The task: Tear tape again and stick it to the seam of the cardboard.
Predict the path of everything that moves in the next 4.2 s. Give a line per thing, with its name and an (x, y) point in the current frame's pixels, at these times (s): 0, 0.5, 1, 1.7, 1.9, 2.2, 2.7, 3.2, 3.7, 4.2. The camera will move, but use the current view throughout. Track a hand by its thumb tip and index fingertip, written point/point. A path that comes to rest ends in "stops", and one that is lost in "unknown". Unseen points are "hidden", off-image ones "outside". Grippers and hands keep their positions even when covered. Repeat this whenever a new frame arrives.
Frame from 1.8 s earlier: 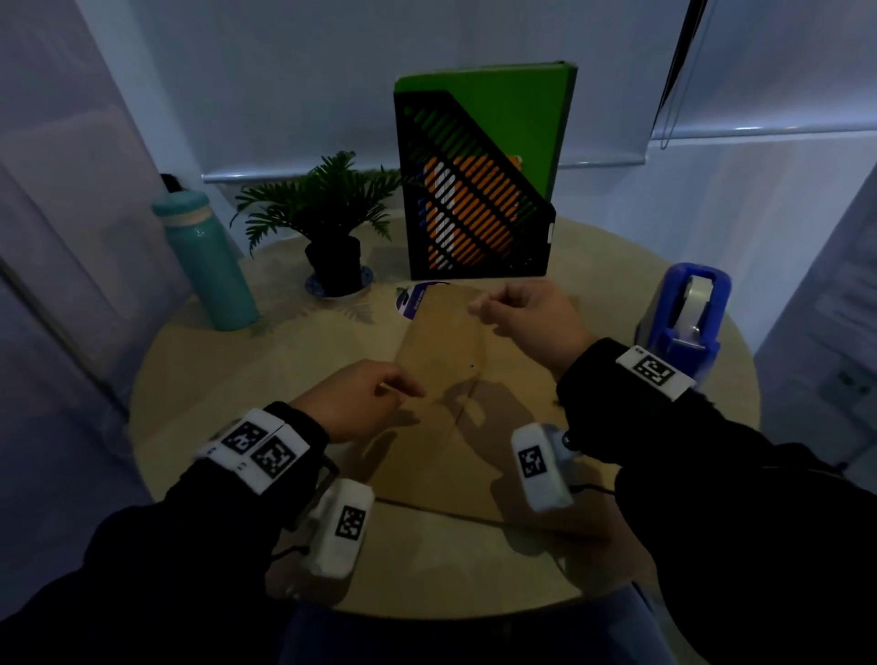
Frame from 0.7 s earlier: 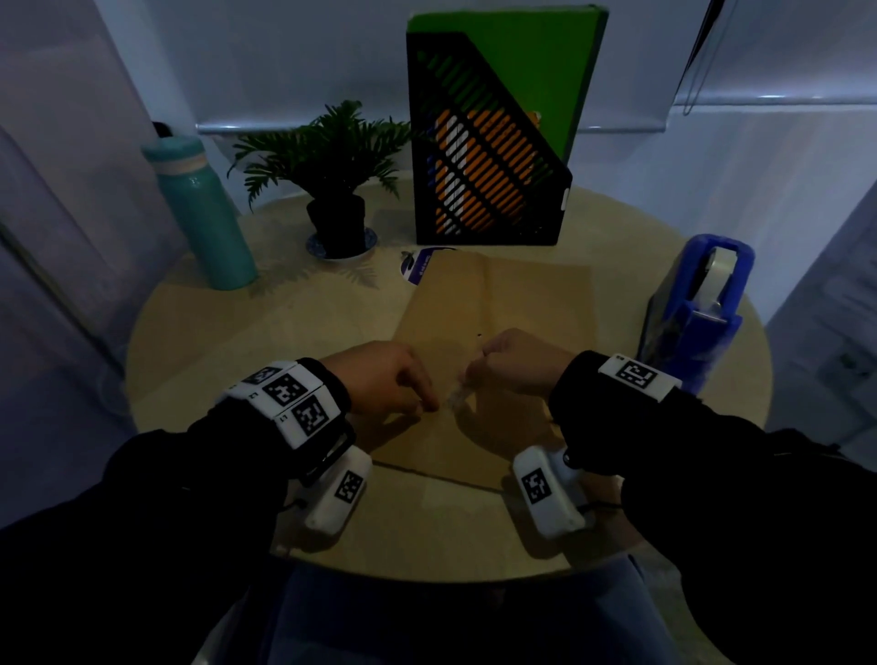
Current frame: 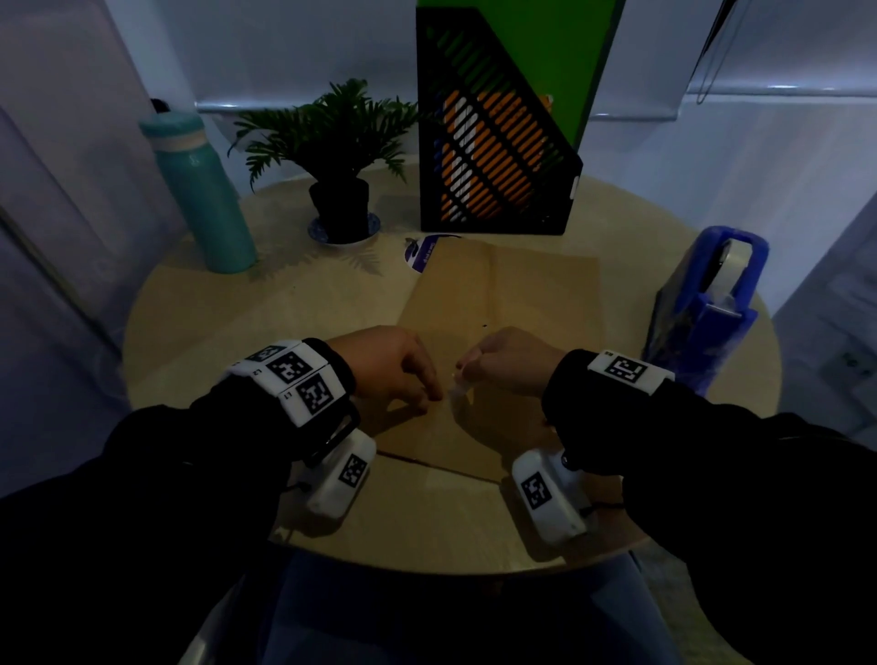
piece of clear tape: (458, 389) (457, 395) (458, 398) (457, 399) (457, 399) (456, 401) (454, 402) (455, 406) (456, 407) (454, 419)
left hand: (429, 403)/(443, 395) (430, 403)/(445, 396) (439, 398)/(444, 396) (443, 402)/(443, 400) (447, 408)/(442, 399) (444, 410)/(435, 397) (445, 409)/(434, 389) (445, 413)/(432, 397) (450, 415)/(429, 399) (432, 412)/(434, 392)
right hand: (452, 371)/(463, 378) (453, 377)/(466, 391) (459, 375)/(465, 389) (459, 377)/(461, 390) (452, 388)/(463, 397) (455, 388)/(466, 402) (449, 391)/(473, 393) (449, 390)/(462, 392) (454, 388)/(471, 388) (445, 410)/(475, 345)

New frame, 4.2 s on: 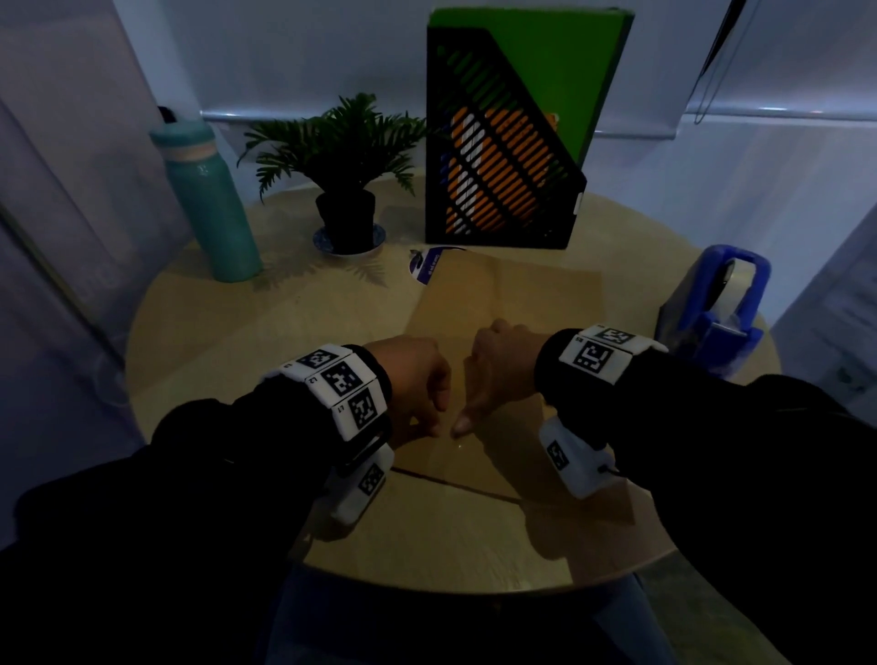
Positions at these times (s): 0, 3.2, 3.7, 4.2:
brown cardboard envelope: (500, 361) (500, 361) (500, 361) (502, 383)
left hand: (439, 426)/(441, 405) (433, 425)/(433, 412) (414, 422)/(412, 413) (437, 370)/(437, 360)

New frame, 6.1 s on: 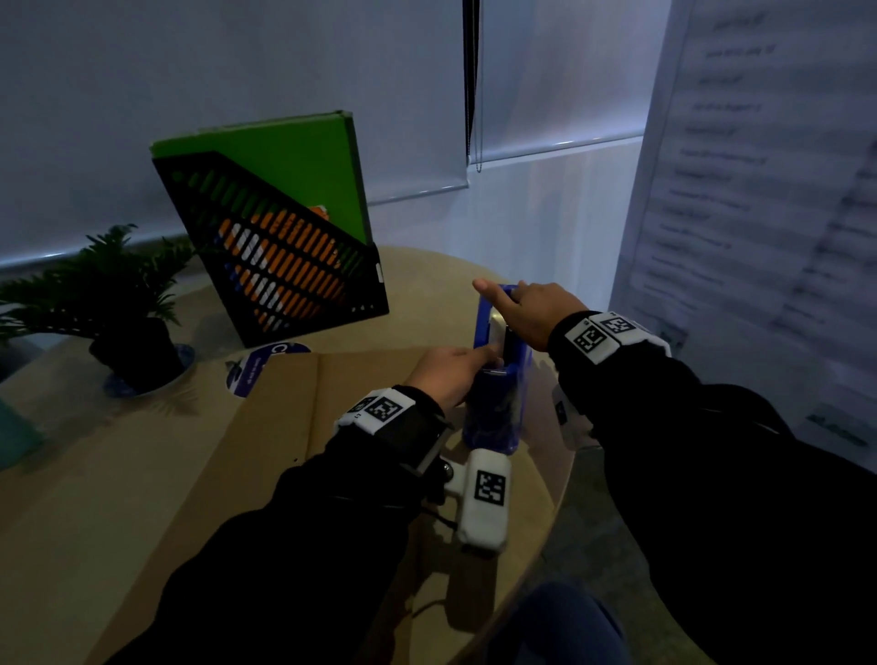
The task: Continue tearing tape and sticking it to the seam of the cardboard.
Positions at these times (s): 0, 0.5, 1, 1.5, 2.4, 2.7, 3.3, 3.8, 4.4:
piece of clear tape: hidden hidden (495, 372) (492, 381) (487, 385) (488, 386) (489, 387) (483, 412) (368, 376)
left hand: (504, 342)/(505, 366) (498, 341)/(499, 359) (495, 362)/(501, 383) (492, 377)/(500, 383) (496, 395)/(492, 429) (495, 395)/(492, 423) (488, 393)/(480, 415) (483, 412)/(480, 422) (371, 373)/(371, 389)
right hand: (477, 281)/(512, 328) (479, 281)/(525, 318) (471, 277)/(508, 307) (471, 291)/(521, 333) (466, 294)/(513, 331) (466, 296)/(517, 335) (468, 294)/(519, 334) (466, 295)/(517, 330) (416, 296)/(430, 301)

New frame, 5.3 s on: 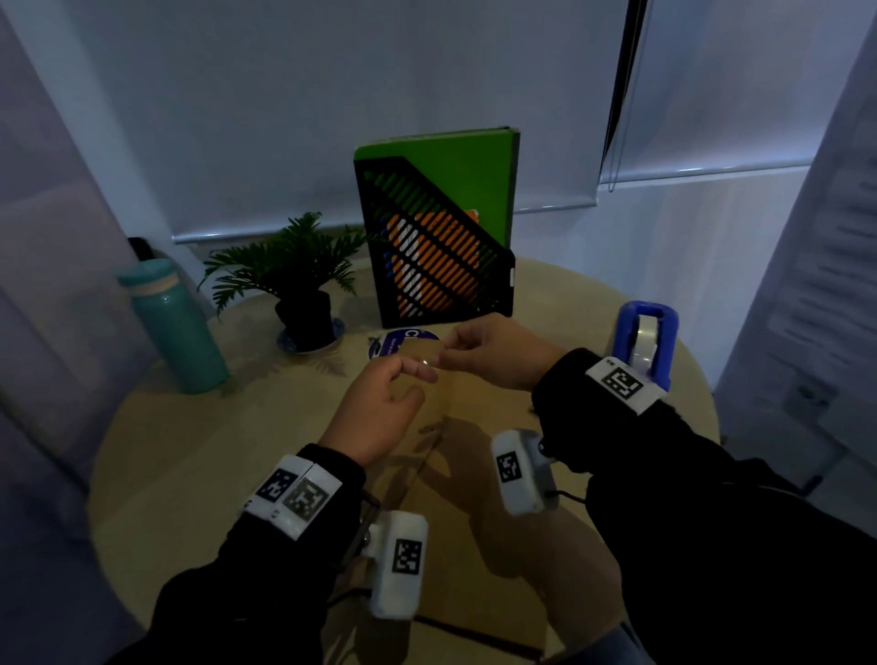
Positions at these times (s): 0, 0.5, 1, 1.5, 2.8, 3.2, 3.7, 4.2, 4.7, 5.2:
piece of clear tape: (429, 363) (412, 373) (395, 367) (394, 368) (426, 427) (417, 464) (410, 471) (405, 482) stops
left hand: (417, 387)/(436, 379) (402, 394)/(418, 386) (385, 390)/(403, 375) (384, 394)/(403, 375) (385, 470)/(402, 475) (382, 477)/(401, 479) stops
right hand: (431, 354)/(442, 369) (408, 359)/(414, 367) (391, 350)/(390, 349) (388, 354)/(394, 351) (419, 418)/(435, 426) (418, 439)/(427, 444) (415, 452)/(437, 456) (412, 457)/(424, 455) (408, 458)/(419, 454) (409, 461)/(418, 461)

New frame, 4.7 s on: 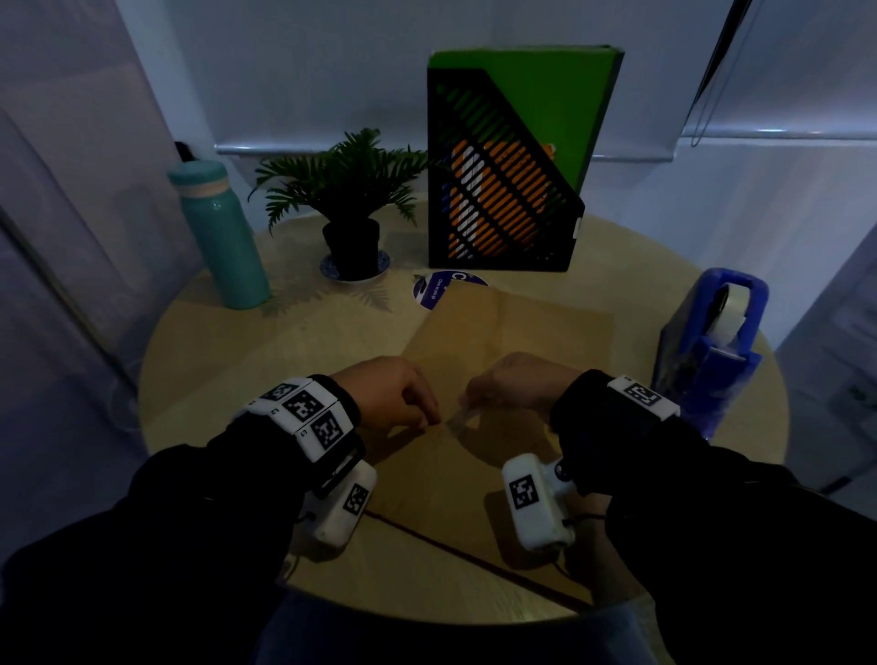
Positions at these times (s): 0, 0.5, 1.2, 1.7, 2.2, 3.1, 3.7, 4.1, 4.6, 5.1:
left hand: (427, 420)/(441, 418) (425, 421)/(440, 420) (429, 426)/(440, 420) (442, 429)/(439, 423) (441, 431)/(437, 425) (444, 436)/(436, 427) (444, 437)/(434, 426) (436, 436)/(435, 425) stops
right hand: (458, 400)/(469, 397) (457, 404)/(463, 405) (454, 405)/(477, 423) (455, 405)/(478, 413) (452, 407)/(468, 413) (453, 414)/(472, 411) (452, 415)/(471, 410) (464, 390)/(479, 388) (449, 403)/(469, 365) (463, 398)/(480, 377)

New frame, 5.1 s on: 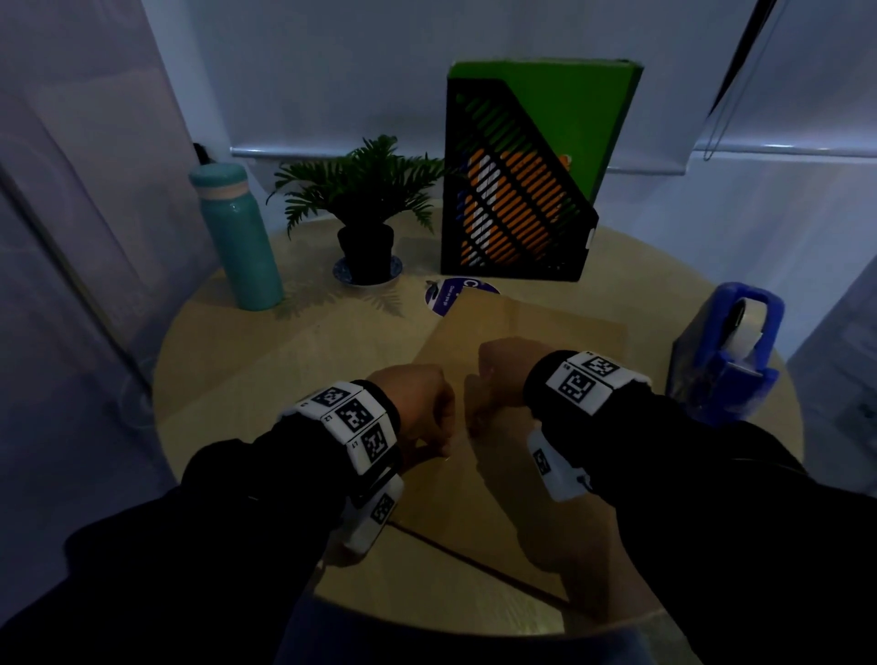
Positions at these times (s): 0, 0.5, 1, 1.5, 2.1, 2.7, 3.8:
left hand: (447, 443)/(447, 432) (442, 442)/(442, 432) (442, 446)/(444, 434) (441, 444)/(443, 431) (441, 466)/(445, 452) (414, 441)/(412, 428) (424, 453)/(398, 459)
right hand: (476, 405)/(493, 385) (447, 439)/(485, 393) (463, 424)/(494, 399) (484, 407)/(511, 398) (497, 447)/(465, 433) (460, 454)/(441, 403) (479, 425)/(466, 417)

